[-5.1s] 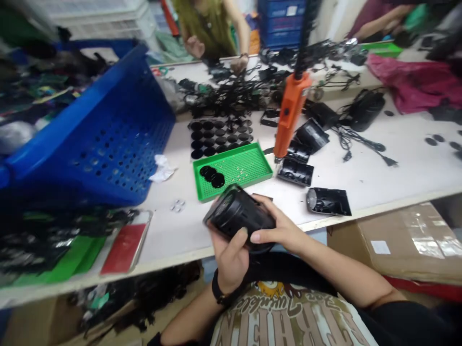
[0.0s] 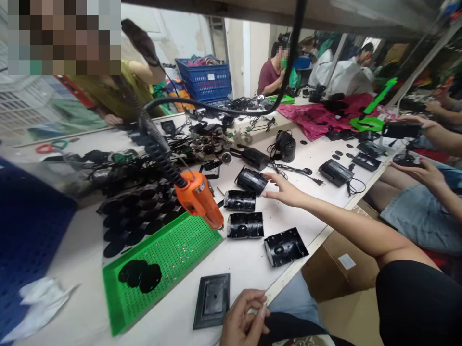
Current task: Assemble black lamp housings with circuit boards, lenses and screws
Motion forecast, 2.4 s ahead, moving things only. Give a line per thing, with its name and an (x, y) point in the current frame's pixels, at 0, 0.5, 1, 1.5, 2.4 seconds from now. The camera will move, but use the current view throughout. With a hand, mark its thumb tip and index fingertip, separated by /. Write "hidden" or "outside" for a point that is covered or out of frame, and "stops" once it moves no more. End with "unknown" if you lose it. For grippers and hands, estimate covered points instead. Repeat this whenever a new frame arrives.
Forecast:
black housing half with clear lens: (245, 226) (248, 224) (232, 293) outside (155, 256)
left hand: (263, 304)/(263, 295) (268, 310)/(271, 302) (233, 340)/(228, 278) outside/(140, 342) (158, 281)/(141, 239)
right hand: (262, 193)/(262, 173) (257, 239)/(254, 211) (242, 319)/(241, 275) (191, 345)/(191, 310) (207, 270)/(199, 264)

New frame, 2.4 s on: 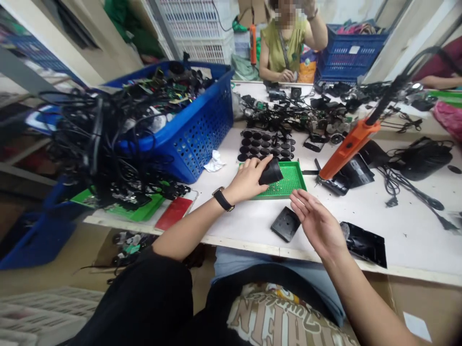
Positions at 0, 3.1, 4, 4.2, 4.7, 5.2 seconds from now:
black housing half with clear lens: (270, 172) (105, 222) (223, 217) (241, 226) (254, 239) (257, 236)
circuit board with motor and power cord: hidden (218, 132) (265, 187) (291, 225) (287, 237) (291, 234)
left hand: (268, 186)/(273, 157) (41, 216)/(96, 175) (212, 203)/(242, 187) (238, 215)/(260, 201) (253, 226)/(277, 225) (254, 222)/(275, 218)
right hand: (311, 198)/(302, 193) (194, 86)/(202, 89) (260, 166)/(256, 173) (305, 235)/(292, 231) (298, 236)/(290, 232) (305, 240)/(301, 240)

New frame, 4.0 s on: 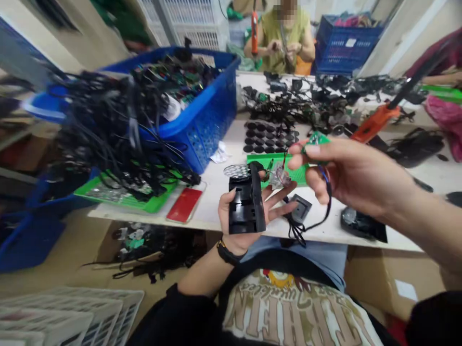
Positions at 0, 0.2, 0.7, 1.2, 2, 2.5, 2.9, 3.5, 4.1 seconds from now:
black housing half with clear lens: (245, 200) (260, 210) (272, 222) (274, 218) (283, 215) (282, 216) (283, 215) (284, 215) (279, 213)
circuit board with motor and power cord: (300, 163) (313, 203) (304, 217) (307, 215) (293, 213) (291, 215) (290, 215) (291, 216) (293, 219)
left hand: (239, 185)/(262, 170) (259, 198)/(277, 185) (270, 209)/(291, 208) (271, 205)/(290, 202) (265, 193)/(292, 196) (266, 193)/(287, 194) (268, 193)/(286, 197) (270, 194)/(286, 197) (271, 195)/(284, 193)
right hand: (297, 143)/(289, 152) (333, 208)/(315, 208) (314, 216)/(308, 212) (318, 219)/(318, 218) (294, 204)/(296, 206) (291, 205)/(293, 208) (291, 206)/(293, 208) (291, 207)/(293, 212) (306, 209)/(300, 204)

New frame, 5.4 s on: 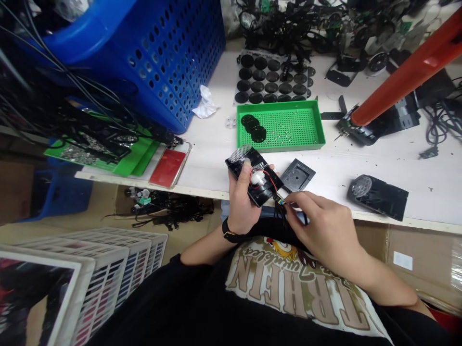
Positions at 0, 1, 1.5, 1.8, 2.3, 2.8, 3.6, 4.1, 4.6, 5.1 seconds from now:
black housing half with clear lens: (252, 176) (257, 177) (256, 174) (261, 176) (263, 177) (270, 183) (272, 184) (274, 184) (272, 188) (272, 188)
circuit board with motor and power cord: (269, 187) (270, 181) (269, 180) (266, 180) (268, 185) (270, 194) (276, 194) (276, 192) (274, 197) (274, 198)
left hand: (248, 159)/(254, 154) (255, 157)/(260, 157) (254, 155)/(260, 158) (257, 154)/(267, 160) (260, 156)/(271, 162) (263, 176)/(274, 164) unknown
right hand: (292, 205)/(289, 206) (289, 182)/(283, 184) (281, 184)/(280, 182) (275, 178)/(274, 182) (276, 189)/(275, 196) (295, 191)/(291, 183) (284, 202)/(268, 192) (288, 206)/(280, 202) (294, 173)/(287, 159) (276, 188)/(276, 162)

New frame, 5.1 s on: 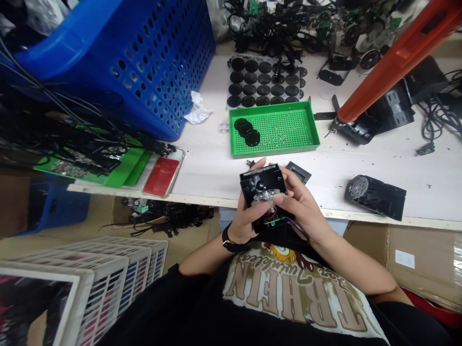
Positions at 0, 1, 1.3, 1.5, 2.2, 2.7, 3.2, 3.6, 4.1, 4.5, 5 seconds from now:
black housing half with clear lens: (265, 195) (267, 193) (267, 193) (267, 192) (267, 195) (266, 195) (265, 193) (245, 177) (250, 182) (257, 185) (246, 173)
circuit board with motor and power cord: (268, 205) (268, 204) (268, 204) (268, 203) (270, 204) (271, 210) (268, 204) (253, 187) (255, 193) (262, 195) (252, 182)
left hand: (269, 203)/(259, 161) (243, 178)/(265, 161) (245, 175)/(267, 161) (245, 174)/(267, 162) (263, 195)/(260, 160) (284, 220)/(267, 166) (279, 210)/(267, 165) (246, 169)/(254, 156) (252, 184)/(254, 152) (262, 185)/(255, 155) (245, 165)/(256, 155)
right hand: (269, 195)/(268, 167) (282, 181)/(269, 168) (281, 181)/(269, 168) (280, 181)/(268, 169) (286, 178)/(271, 169) (280, 211)/(273, 171) (278, 202)/(273, 169) (289, 205)/(278, 187) (299, 196)/(298, 176) (286, 204)/(274, 167) (294, 204)/(286, 169)

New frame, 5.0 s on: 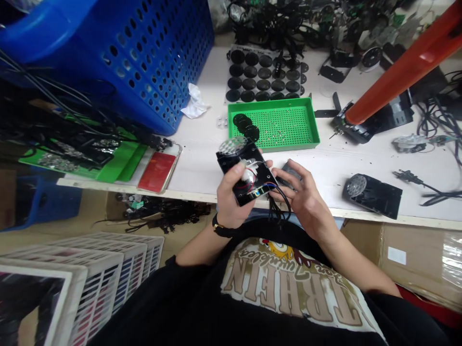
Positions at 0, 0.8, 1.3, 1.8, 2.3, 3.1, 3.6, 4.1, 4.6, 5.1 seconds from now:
black housing half with clear lens: (246, 170) (248, 178) (247, 179) (246, 175) (256, 174) (259, 169) (262, 171) (272, 170) (254, 173) (263, 174)
circuit board with motor and power cord: (252, 180) (256, 187) (256, 188) (254, 183) (260, 180) (262, 177) (268, 181) (277, 175) (273, 177) (267, 180)
black housing half with bracket: (393, 111) (393, 111) (393, 111) (393, 111) (393, 111) (380, 105) (362, 124) (323, 167) (280, 172) (305, 158)
left hand: (245, 162)/(257, 152) (267, 188)/(250, 162) (277, 195)/(225, 155) (275, 188)/(235, 156) (275, 187)/(264, 166) (277, 179)/(260, 154) (264, 175)/(262, 151) (242, 160)/(265, 144) (240, 171)/(253, 147) (235, 170)/(250, 146)
right hand: (295, 202)/(286, 167) (290, 200)/(287, 188) (285, 196)/(275, 191) (279, 195)/(271, 194) (278, 206)/(277, 191) (380, 122)/(404, 97) unknown

